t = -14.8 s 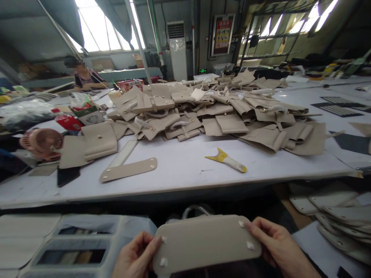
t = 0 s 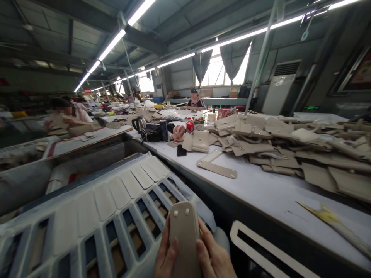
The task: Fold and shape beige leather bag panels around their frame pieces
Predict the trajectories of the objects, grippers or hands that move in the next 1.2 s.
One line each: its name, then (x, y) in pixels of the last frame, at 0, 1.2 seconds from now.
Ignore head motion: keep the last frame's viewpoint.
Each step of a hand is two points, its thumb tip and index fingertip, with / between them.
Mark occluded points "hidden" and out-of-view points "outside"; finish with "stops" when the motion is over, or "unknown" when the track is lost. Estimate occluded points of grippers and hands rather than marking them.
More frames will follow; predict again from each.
beige oblong leather panel with four studs: (185, 243) (206, 247)
left hand: (174, 233)/(173, 217) (193, 237)/(193, 224)
right hand: (199, 239)/(195, 219) (216, 224)/(214, 241)

